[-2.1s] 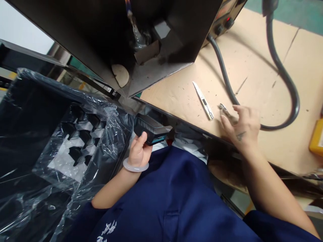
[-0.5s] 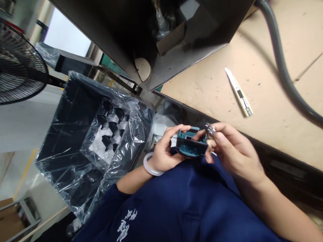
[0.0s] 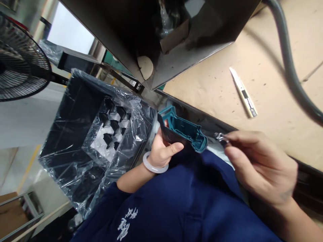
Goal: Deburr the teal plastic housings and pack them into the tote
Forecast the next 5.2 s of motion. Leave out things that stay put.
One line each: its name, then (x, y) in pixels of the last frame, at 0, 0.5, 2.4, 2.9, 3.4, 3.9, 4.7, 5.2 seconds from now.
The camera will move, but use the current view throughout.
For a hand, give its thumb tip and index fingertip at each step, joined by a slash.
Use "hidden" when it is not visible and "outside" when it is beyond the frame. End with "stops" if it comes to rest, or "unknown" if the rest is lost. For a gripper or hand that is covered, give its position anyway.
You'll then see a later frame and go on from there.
teal and black plastic housing: (182, 130) (177, 129) (173, 137) (178, 136) (183, 141) (183, 144) (174, 146) (174, 145)
metal nail clipper: (222, 139) (207, 149) (227, 132) (210, 142) (242, 119) (256, 112) (282, 97) (282, 97)
utility knife: (243, 93) (243, 93) (243, 93) (243, 93) (243, 93) (243, 93) (235, 114) (207, 136)
left hand: (184, 143)/(177, 119) (185, 144)/(163, 112) (175, 157)/(167, 131) (175, 152)/(174, 128) (182, 163)/(178, 133) (174, 161)/(177, 133) (164, 153)/(178, 123) (163, 145)/(175, 125)
right hand: (220, 146)/(220, 142) (207, 155)/(207, 156) (224, 140)/(225, 137) (212, 148)/(211, 143) (237, 125)/(244, 121) unknown

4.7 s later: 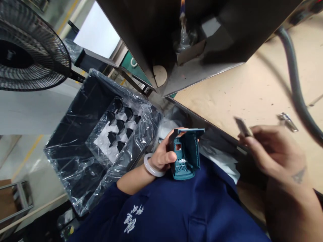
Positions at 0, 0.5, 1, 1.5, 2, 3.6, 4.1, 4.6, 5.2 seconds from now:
teal and black plastic housing: (185, 153) (185, 152) (183, 149) (183, 147) (188, 151) (177, 131) (175, 135) (175, 137) (187, 151)
utility knife: (244, 130) (217, 148) (215, 163) (214, 160) (228, 146) (205, 160) (203, 165) (204, 180) (210, 160)
left hand: (176, 159)/(188, 132) (176, 151)/(186, 133) (172, 148)/(184, 132) (173, 148)/(182, 130) (172, 141)/(192, 137) (187, 140)/(174, 131) (180, 135)/(160, 131) (184, 138)/(162, 131) (189, 152)/(181, 145)
right hand: (242, 133)/(248, 130) (218, 151)/(214, 148) (223, 164)/(216, 162) (219, 162)/(213, 157) (223, 155)/(223, 144) (203, 164)/(199, 160) (203, 169)/(196, 165) (206, 181)/(197, 181) (188, 163)/(197, 173)

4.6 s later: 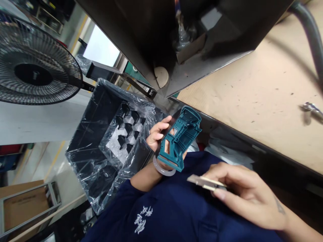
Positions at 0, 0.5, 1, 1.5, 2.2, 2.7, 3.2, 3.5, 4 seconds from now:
teal and black plastic housing: (179, 137) (192, 152) (189, 144) (196, 145) (190, 133) (192, 136) (192, 137) (194, 137) (196, 139)
utility knife: (208, 184) (213, 162) (213, 159) (214, 159) (236, 147) (226, 157) (226, 157) (223, 170) (231, 155)
left hand: (188, 138)/(165, 132) (195, 153)/(185, 146) (193, 154)/(181, 145) (194, 159)/(187, 141) (193, 146)/(179, 122) (191, 147)/(180, 129) (190, 147)/(179, 130) (190, 147)/(182, 130) (189, 146)/(186, 131)
right hand: (214, 184)/(204, 184) (192, 164)/(204, 175) (196, 162)/(209, 174) (196, 162)/(209, 175) (231, 154)/(225, 145) (225, 162)/(218, 152) (223, 162)/(214, 150) (224, 169)/(211, 162) (226, 161)/(227, 151)

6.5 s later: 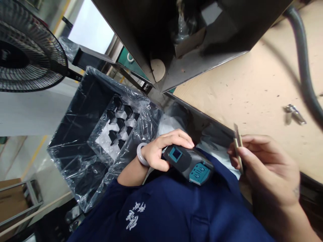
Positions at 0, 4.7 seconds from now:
teal and black plastic housing: (189, 164) (171, 126)
utility knife: (239, 146) (259, 98)
left hand: (176, 166)/(191, 151) (171, 134)/(167, 117)
right hand: (234, 144)/(236, 139) (247, 187)/(240, 177)

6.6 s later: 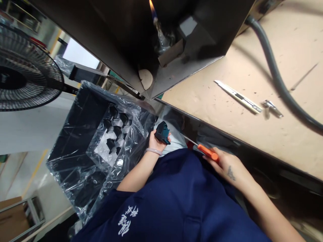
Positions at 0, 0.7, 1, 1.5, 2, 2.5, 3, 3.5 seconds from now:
teal and black plastic housing: (163, 133) (166, 136) (166, 136) (164, 136) (166, 133) (171, 142) (174, 138) (178, 139)
orange air blow gun: (206, 151) (209, 155) (211, 150) (207, 166) (213, 153) (212, 166) hidden hidden
left hand: (156, 128)/(165, 128) (158, 131)/(171, 131) (160, 131)/(172, 132) (159, 129)/(169, 133) (170, 141)/(165, 128) (168, 150)/(172, 139) (173, 142)/(174, 129) (175, 145)/(177, 125)
right hand: (204, 157)/(209, 161) (207, 159)/(213, 163) (209, 156)/(213, 159) (204, 169)/(210, 173) (211, 161)/(216, 164) (208, 168)/(217, 173) unknown

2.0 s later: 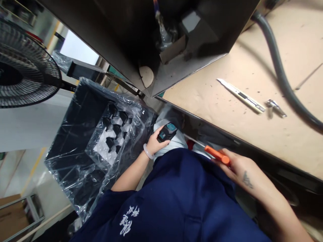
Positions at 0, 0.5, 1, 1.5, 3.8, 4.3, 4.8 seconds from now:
teal and black plastic housing: (167, 132) (172, 141) (175, 137) (180, 138) hidden hidden (167, 75)
orange air blow gun: (215, 153) (214, 166) hidden hidden hidden hidden hidden
left hand: (170, 140)/(165, 127) (168, 149)/(173, 138) (174, 141)/(175, 129) (177, 145)/(179, 124) (177, 129)/(169, 117) (177, 129)/(169, 117) (176, 125)/(173, 110)
right hand: (213, 161)/(217, 164) (210, 168)/(218, 173) unknown

